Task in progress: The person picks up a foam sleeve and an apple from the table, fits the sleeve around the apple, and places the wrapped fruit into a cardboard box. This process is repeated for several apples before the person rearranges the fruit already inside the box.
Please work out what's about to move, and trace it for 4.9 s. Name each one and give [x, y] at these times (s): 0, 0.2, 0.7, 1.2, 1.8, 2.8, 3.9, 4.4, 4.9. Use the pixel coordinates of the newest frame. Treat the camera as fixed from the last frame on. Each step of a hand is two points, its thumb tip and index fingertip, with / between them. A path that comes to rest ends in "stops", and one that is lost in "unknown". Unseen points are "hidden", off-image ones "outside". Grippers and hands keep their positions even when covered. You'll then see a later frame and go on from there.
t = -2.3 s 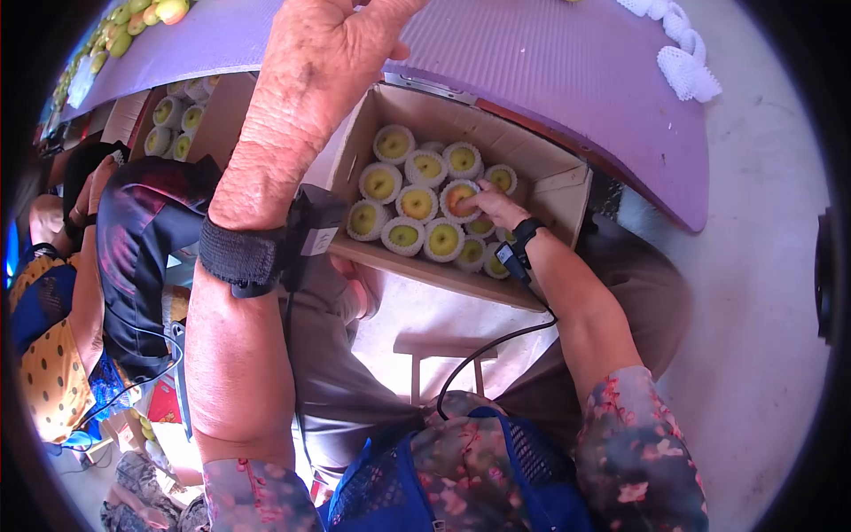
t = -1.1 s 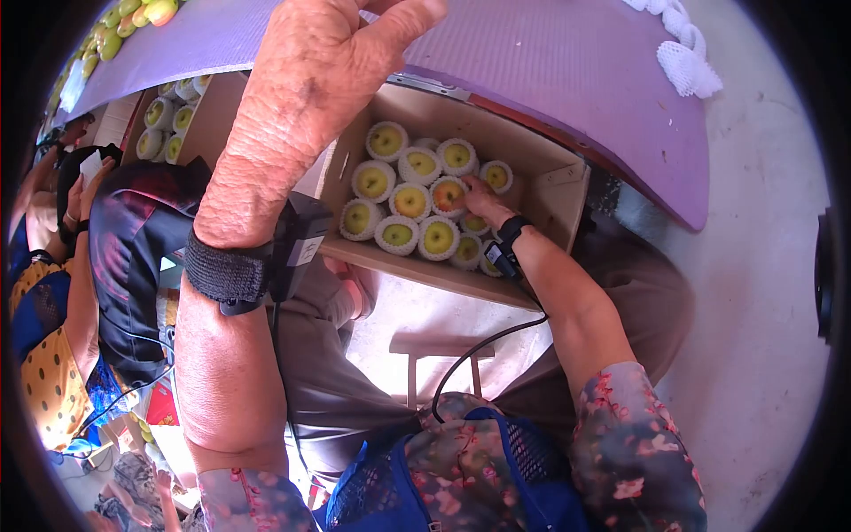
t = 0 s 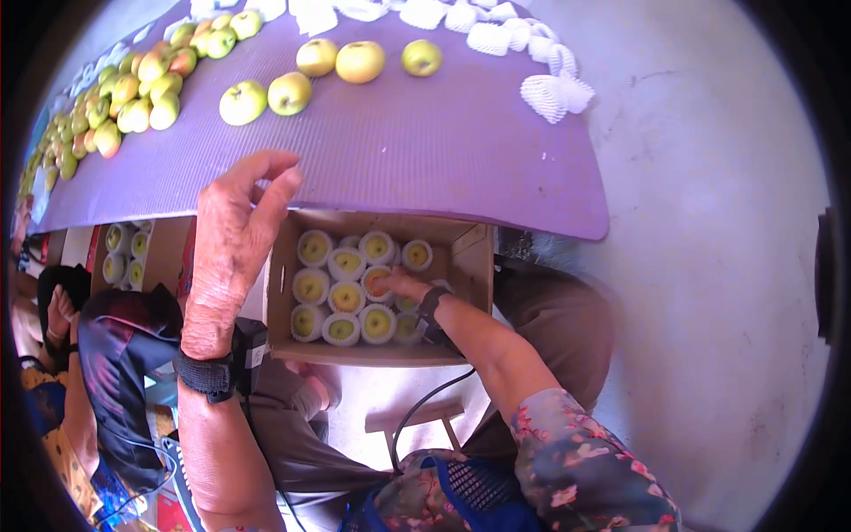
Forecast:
white foam net sleeve: [544, 97] [544, 97] [544, 97] [544, 97] [548, 85] [368, 176] [351, 184] [339, 196] [317, 210]
left hand: [293, 178]/[290, 167] [287, 175]/[286, 164] [300, 177]/[297, 164] [308, 183]/[303, 166] [309, 187]/[303, 171] [334, 151]/[310, 126] [325, 168]/[326, 143] [320, 176]/[312, 154] [291, 186]/[285, 171]
right hand: [371, 286]/[387, 277] [374, 291]/[391, 275] [379, 301]/[370, 282] [504, 106]/[512, 89] [503, 102]/[512, 79] [385, 176]/[395, 159] [370, 179]/[381, 146] [338, 173]/[341, 158] [343, 157]/[350, 144]

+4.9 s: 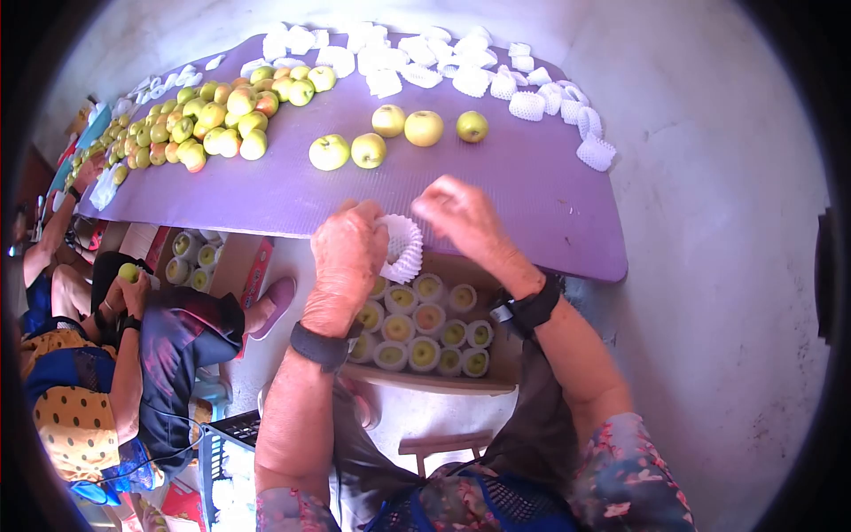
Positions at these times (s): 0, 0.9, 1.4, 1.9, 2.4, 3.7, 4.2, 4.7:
white foam net sleeve: [399, 247] [375, 212] [389, 210] [409, 198] [415, 198] [445, 227] [447, 214] [436, 212]
yellow-green apple: [471, 126] [469, 126] [453, 171] [417, 215] [431, 215] [442, 230] [433, 216] [424, 217]
left hand: [379, 228]/[374, 216] [354, 200]/[340, 198] [369, 197]/[353, 193] [395, 199]/[390, 190] [399, 194]/[389, 194] [455, 225]/[434, 202] [429, 205]/[424, 181] [433, 216]/[414, 189]
right hand: [419, 211]/[423, 202] [465, 140]/[465, 110] [458, 179]/[450, 155] [427, 230]/[423, 191] [439, 230]/[432, 196] [446, 241]/[434, 195] [460, 222]/[451, 191] [463, 214]/[449, 190]

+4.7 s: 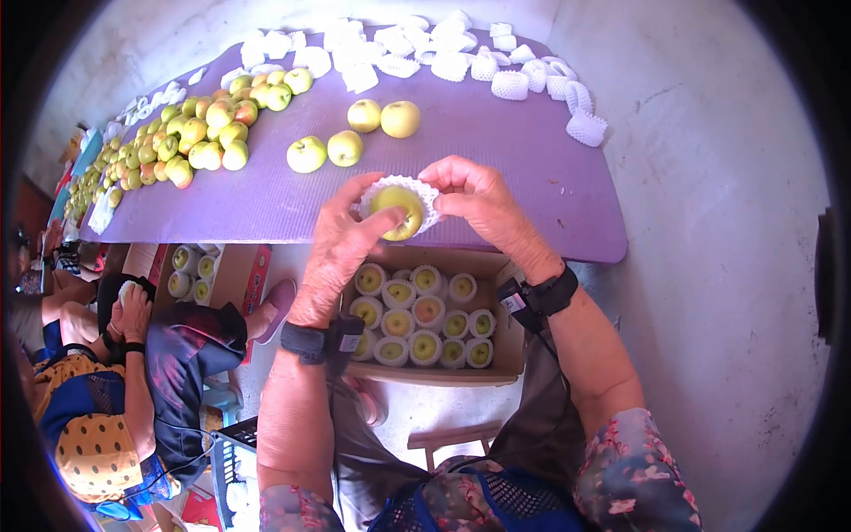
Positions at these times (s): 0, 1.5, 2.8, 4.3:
white foam net sleeve: [400, 207] [405, 197] [376, 201] [395, 226]
yellow-green apple: [396, 213] [406, 198] [375, 201] [399, 226]
left hand: [400, 211]/[384, 184] [373, 191]/[369, 190] [374, 203]/[363, 177] [403, 230]/[389, 201]
right hand: [436, 205]/[420, 182] [396, 220]/[412, 161] [414, 204]/[406, 180] [393, 246]/[391, 194]

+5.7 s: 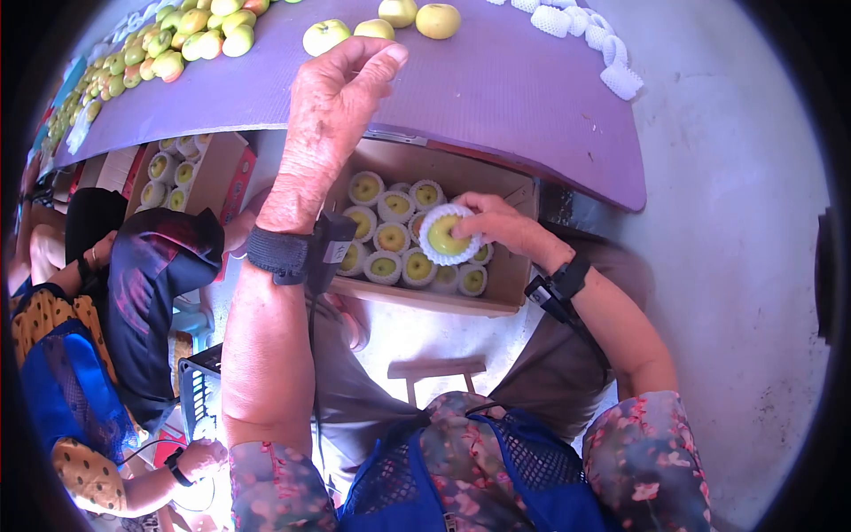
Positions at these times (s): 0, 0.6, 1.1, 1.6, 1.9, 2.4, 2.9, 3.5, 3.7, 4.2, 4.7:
white foam net sleeve: [449, 234] [474, 210] [471, 210] [442, 204] [442, 204] [475, 208] [461, 206] stops
yellow-green apple: [449, 235] [474, 210] [471, 210] [442, 204] [442, 204] [475, 207] [461, 205] stops
left hand: [404, 53]/[393, 58] [397, 62]/[388, 62] [412, 96]/[401, 88] [410, 89]/[401, 79] [401, 90]/[391, 78] [411, 92]/[402, 80] [415, 103]/[407, 92] [421, 96]/[413, 84] [412, 87]/[407, 73] [396, 77]/[386, 70] [385, 88]/[371, 81]
right hand: [455, 231]/[449, 217] [477, 208]/[481, 206] [475, 207]/[478, 205] [450, 199]/[444, 194] [450, 201]/[446, 195] [479, 203]/[481, 202] [467, 203]/[465, 200] [471, 202]/[480, 201] [472, 204]/[479, 207] [463, 227]/[474, 231] [469, 110]/[460, 87]

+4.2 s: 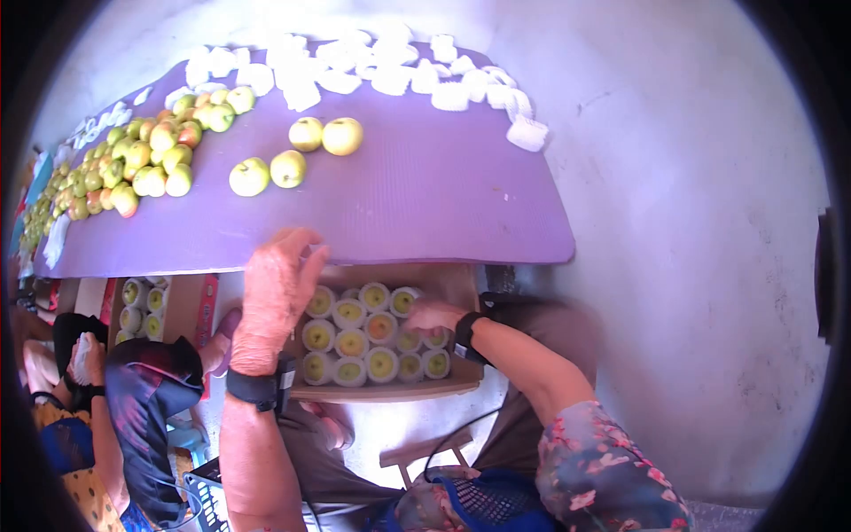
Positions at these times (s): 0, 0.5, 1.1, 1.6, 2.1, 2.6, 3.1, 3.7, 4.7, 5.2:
white foam net sleeve: [527, 133] [527, 133] [524, 136] [487, 144] [352, 253] [325, 258] [331, 274] [281, 263] [319, 240] [340, 243]
green apple: [287, 169] [287, 169] [287, 169] [287, 169] [287, 169] [287, 169] [287, 169] [286, 181] [338, 222] [361, 229]
left hand: [324, 252]/[315, 245] [317, 262]/[307, 255] [336, 272]/[329, 261] [337, 271]/[330, 259] [327, 260]/[318, 223] [296, 254]/[289, 243] [312, 279]/[301, 256] [250, 268]/[243, 254] [305, 246]/[286, 241] [327, 239]/[320, 234]
right hand: [406, 328]/[416, 328] [381, 273]/[372, 248] [524, 151]/[533, 120] [490, 142]/[491, 141] [348, 237]/[341, 225] [319, 263]/[315, 225] [312, 265]/[312, 240] [273, 186]/[275, 162] [329, 261]/[330, 196] [356, 261]/[359, 211]

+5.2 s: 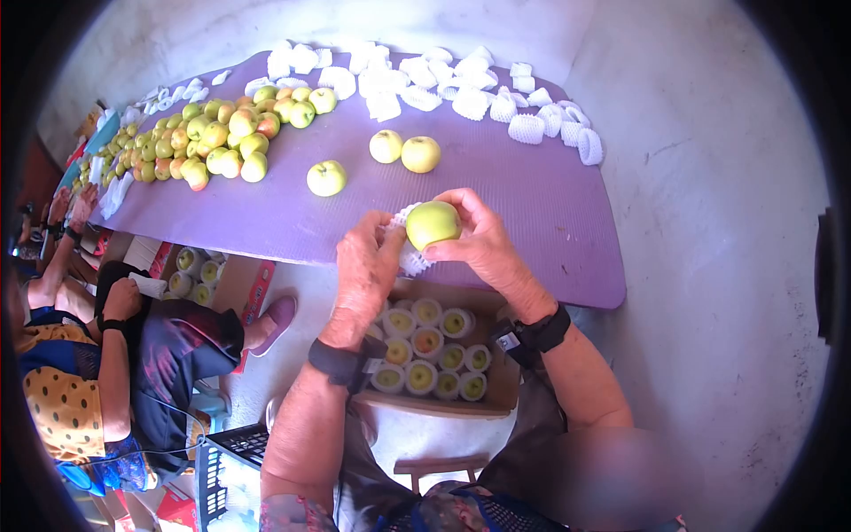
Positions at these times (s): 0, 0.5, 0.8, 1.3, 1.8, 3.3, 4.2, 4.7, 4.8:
white foam net sleeve: [407, 242] [422, 216] [417, 228] [423, 213] [432, 220] [413, 220] [430, 236] stops
green apple: [432, 226] [441, 228] [432, 233] [419, 209] [423, 218] [411, 219] [427, 236] stops
left hand: [398, 232]/[391, 227] [413, 222]/[401, 220] [438, 237]/[402, 209] [420, 213]/[407, 189] [419, 222]/[412, 195] [413, 220]/[392, 203] [398, 224]/[396, 219] [381, 205]/[389, 217] [378, 199]/[404, 222]
right hand: [425, 251]/[433, 207] [434, 251]/[451, 203] [426, 257]/[436, 206] [449, 222]/[451, 194] [460, 230]/[449, 205] [445, 234]/[438, 205] [430, 249]/[429, 219] [431, 248]/[434, 208] [429, 252]/[430, 205]

